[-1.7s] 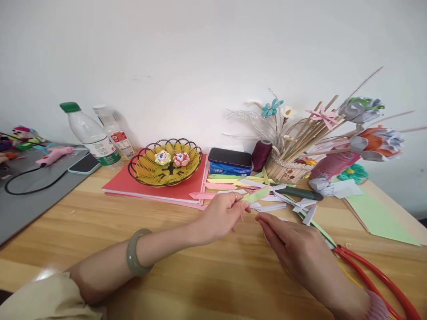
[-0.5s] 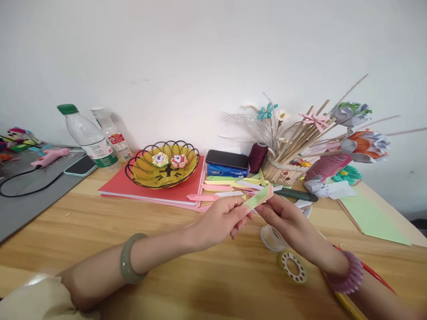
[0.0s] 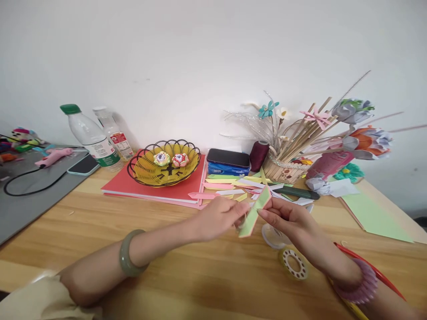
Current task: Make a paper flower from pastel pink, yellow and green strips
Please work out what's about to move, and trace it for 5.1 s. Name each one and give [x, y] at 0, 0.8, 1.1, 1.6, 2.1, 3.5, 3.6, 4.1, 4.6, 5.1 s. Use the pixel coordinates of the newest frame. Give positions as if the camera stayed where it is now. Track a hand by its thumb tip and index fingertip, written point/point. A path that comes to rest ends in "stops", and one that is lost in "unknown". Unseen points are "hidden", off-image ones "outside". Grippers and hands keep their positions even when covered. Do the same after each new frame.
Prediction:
bundle of folded pastel paper strips: [255, 212] [262, 243] [264, 256] [242, 258] [233, 266] [231, 270] [230, 272] [233, 274] [231, 272] [227, 272]
thin pale thread: [246, 228] [250, 243] [255, 281] [232, 271] hidden [246, 256] [243, 256] [239, 257] hidden hidden
left hand: [249, 202]/[251, 224] [245, 231]/[250, 234] [258, 245]/[256, 261] [235, 259]/[241, 272] [229, 254]/[236, 256] [231, 257]/[233, 258] [228, 257]/[233, 260] [228, 255]/[229, 259] [233, 255]/[231, 259] [229, 254]/[226, 259]
right hand: [257, 212]/[250, 215] [261, 235]/[238, 229] [258, 244]/[237, 241] [246, 246]/[246, 262] [251, 259]/[247, 264] [257, 275]/[253, 268] [252, 287]/[246, 284] [248, 250]/[237, 244] [240, 251]/[233, 260] [239, 254]/[231, 258]

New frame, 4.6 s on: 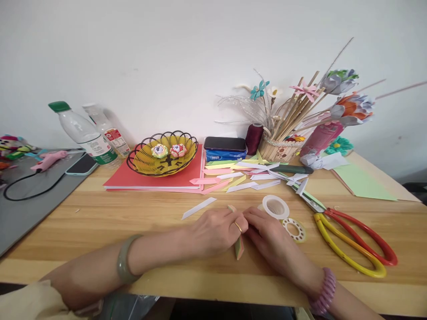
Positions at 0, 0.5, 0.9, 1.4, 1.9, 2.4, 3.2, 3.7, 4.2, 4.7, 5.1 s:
bundle of folded pastel paper strips: [238, 242] [234, 243] [237, 239] [237, 237] [237, 236] [238, 239] [239, 245] [237, 246] [238, 251] [240, 252] [241, 248]
thin pale thread: hidden hidden hidden hidden [241, 230] [241, 232] [241, 235] [240, 238] [242, 234] [245, 241] [247, 238]
left hand: [238, 227]/[237, 231] [234, 227]/[232, 232] [237, 224]/[239, 227] [237, 224]/[238, 226] [232, 227]/[233, 235] [229, 234]/[233, 242] [237, 236]/[235, 244] [234, 238]/[230, 247] [238, 236]/[236, 239] [239, 236]/[240, 242] [243, 238]/[245, 243]
right hand: [244, 223]/[238, 232] [244, 225]/[237, 230] [248, 227]/[241, 229] [245, 227]/[241, 231] [249, 229]/[241, 236] [251, 236]/[242, 238] [250, 237]/[245, 241] [251, 236]/[249, 243] [252, 237]/[247, 244] [252, 240]/[253, 253] [252, 237]/[253, 249]

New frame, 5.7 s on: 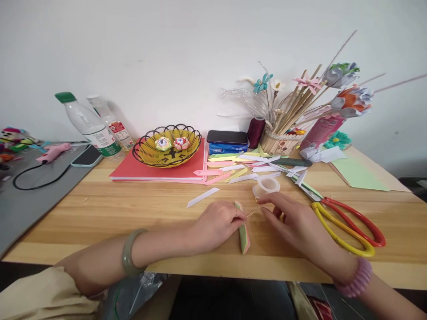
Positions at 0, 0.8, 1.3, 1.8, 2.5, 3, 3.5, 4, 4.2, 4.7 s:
thin pale thread: [252, 213] [251, 213] [254, 203] [256, 203] [249, 215] [246, 215] [253, 204] [253, 204] [253, 204] [247, 215]
left hand: [243, 221]/[248, 223] [245, 220]/[245, 217] [244, 219]/[242, 214] [244, 219]/[241, 218] stops
right hand: [263, 211]/[258, 210] [249, 218]/[245, 221] [248, 222]/[237, 221] [251, 225]/[239, 221] [251, 220]/[249, 221] [247, 218]/[245, 217] [248, 221]/[239, 222] [249, 222]/[241, 221] [249, 221]/[241, 221] [250, 221]/[245, 218]

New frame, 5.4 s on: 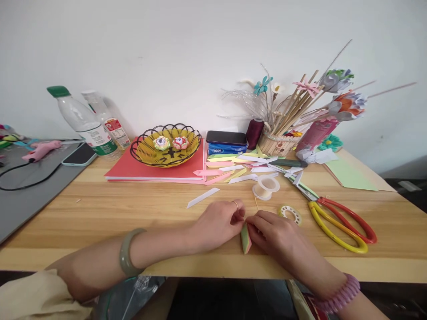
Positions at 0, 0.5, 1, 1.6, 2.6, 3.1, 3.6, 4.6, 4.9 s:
thin pale thread: [256, 205] [251, 201] [244, 220] hidden hidden hidden hidden [253, 206] [250, 224]
left hand: [242, 223]/[243, 221] [240, 223]/[240, 220] [238, 223]/[238, 218] [239, 224]/[241, 226] [241, 221]/[237, 220] [239, 227]/[236, 226] [239, 226]/[236, 228] [235, 225]/[233, 231] [235, 224]/[231, 231]
right hand: [252, 225]/[249, 233] [252, 220]/[247, 226] [251, 220]/[245, 226] [251, 221]/[246, 227] [250, 221]/[247, 227] [250, 222]/[247, 229] [250, 222]/[250, 230] [249, 233]/[245, 233] [259, 238]/[246, 231]

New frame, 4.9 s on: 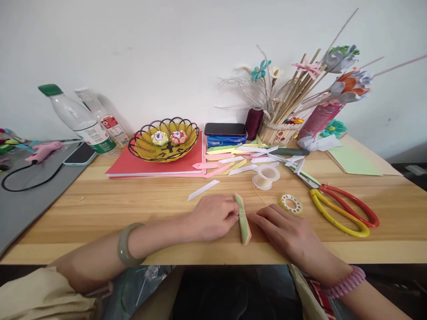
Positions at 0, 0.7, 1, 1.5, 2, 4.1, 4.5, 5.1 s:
bundle of folded pastel paper strips: [243, 219] [240, 216] [239, 202] [249, 203] [249, 197] [256, 188] [250, 183] [254, 184]
scissors with red and yellow handles: [318, 188] [318, 188] [318, 188] [318, 188] [318, 188] [365, 194] [309, 231] [295, 217]
thin pale thread: [250, 213] [250, 216] [256, 209] [258, 198] hidden hidden hidden hidden
left hand: [236, 214]/[232, 221] [235, 215]/[231, 219] [233, 206]/[229, 212] [247, 195]/[243, 203] [257, 202]/[243, 191] [259, 202]/[261, 171] [257, 193]/[259, 169] [260, 197]/[263, 171]
right hand: [260, 226]/[247, 220] [266, 225]/[250, 220] [269, 215]/[266, 223] [263, 194]/[270, 210] [258, 208]/[259, 215] [355, 204]/[371, 216] [302, 255]/[319, 254] [288, 228]/[305, 223]

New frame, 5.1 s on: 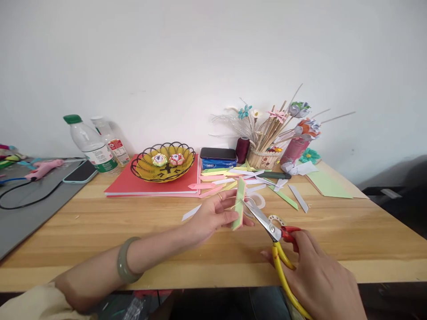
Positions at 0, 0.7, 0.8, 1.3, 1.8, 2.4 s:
scissors with red and yellow handles: [278, 236] [281, 230] [280, 229] [281, 228] [280, 228] [278, 230]
left hand: [243, 215]/[246, 192] [246, 217]/[251, 197] [245, 218]/[251, 198] [245, 221]/[254, 204] [245, 222]/[255, 203] [246, 223]/[258, 201]
right hand: [271, 245]/[286, 241] [277, 236]/[295, 229] [278, 234]/[295, 226] [278, 238]/[298, 230] [277, 236]/[292, 230] [272, 242]/[290, 242]

